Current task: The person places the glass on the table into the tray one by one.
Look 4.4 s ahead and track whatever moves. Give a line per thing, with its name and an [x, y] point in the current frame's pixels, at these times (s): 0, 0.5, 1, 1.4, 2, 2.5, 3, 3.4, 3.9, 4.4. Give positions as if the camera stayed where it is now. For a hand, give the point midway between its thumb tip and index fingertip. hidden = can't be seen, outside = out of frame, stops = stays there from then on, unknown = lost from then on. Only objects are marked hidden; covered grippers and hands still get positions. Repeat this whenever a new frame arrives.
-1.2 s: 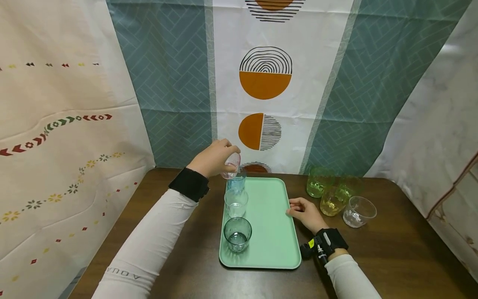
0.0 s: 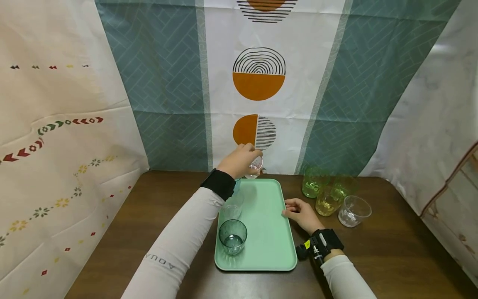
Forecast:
pink glass: [253, 166] [257, 172] [256, 176] [254, 180] stops
left hand: [259, 165] [262, 172] [262, 177] [260, 181] [258, 182] [259, 179] [259, 177] [257, 169] [224, 153] [201, 186]

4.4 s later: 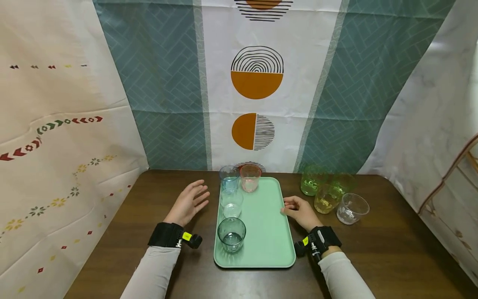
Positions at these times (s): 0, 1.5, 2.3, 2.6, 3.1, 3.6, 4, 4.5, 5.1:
green glass: [311, 181] [311, 181] [311, 181] [311, 181] [310, 183] [310, 182] [309, 182] [307, 181] [302, 179]
left hand: [200, 184] [218, 208] stops
right hand: [280, 205] [281, 203] [299, 168] [304, 169] [305, 170] [305, 170] [304, 171] [299, 173] [293, 173]

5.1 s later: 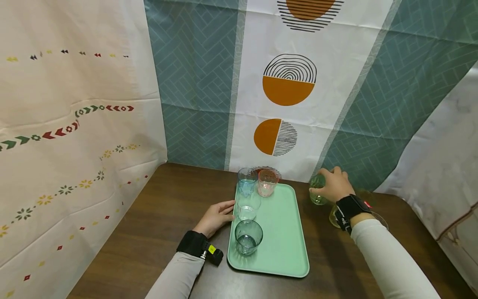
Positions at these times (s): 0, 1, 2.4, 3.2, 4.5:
green glass: [320, 189] [293, 191] [272, 203] stops
right hand: [313, 182] [286, 184] [266, 195] stops

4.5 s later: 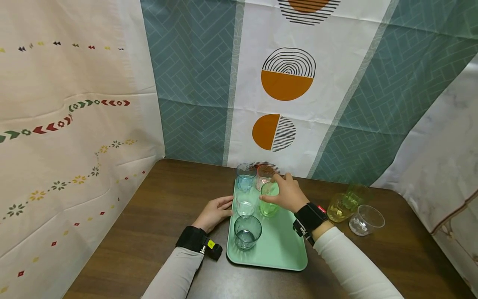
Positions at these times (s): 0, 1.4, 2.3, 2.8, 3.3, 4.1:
right hand: [264, 190] [285, 180] [325, 191] [332, 196] stops

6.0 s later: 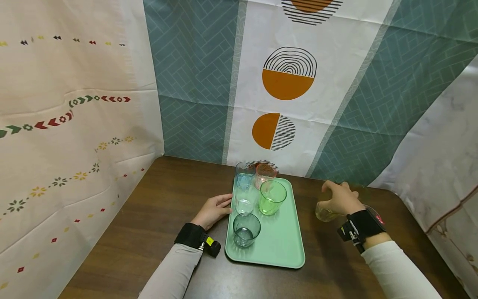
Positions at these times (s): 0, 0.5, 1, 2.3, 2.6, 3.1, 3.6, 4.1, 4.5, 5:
yellow glass: [327, 208] [312, 211] [299, 216] [276, 230] stops
right hand: [318, 199] [304, 203] [290, 210] [267, 225] stops

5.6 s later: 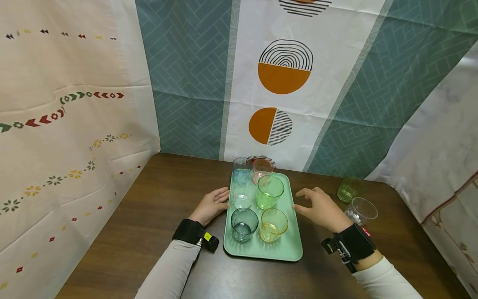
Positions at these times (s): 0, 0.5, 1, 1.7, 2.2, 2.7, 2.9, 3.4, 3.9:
clear glass: [360, 212] [360, 212] [358, 213] [358, 212] [357, 212] [357, 212] [357, 212] [351, 208] [332, 194]
right hand: [293, 203] [333, 197] [351, 200] [353, 201] [353, 203] [350, 203] [349, 203] [342, 199] [325, 184]

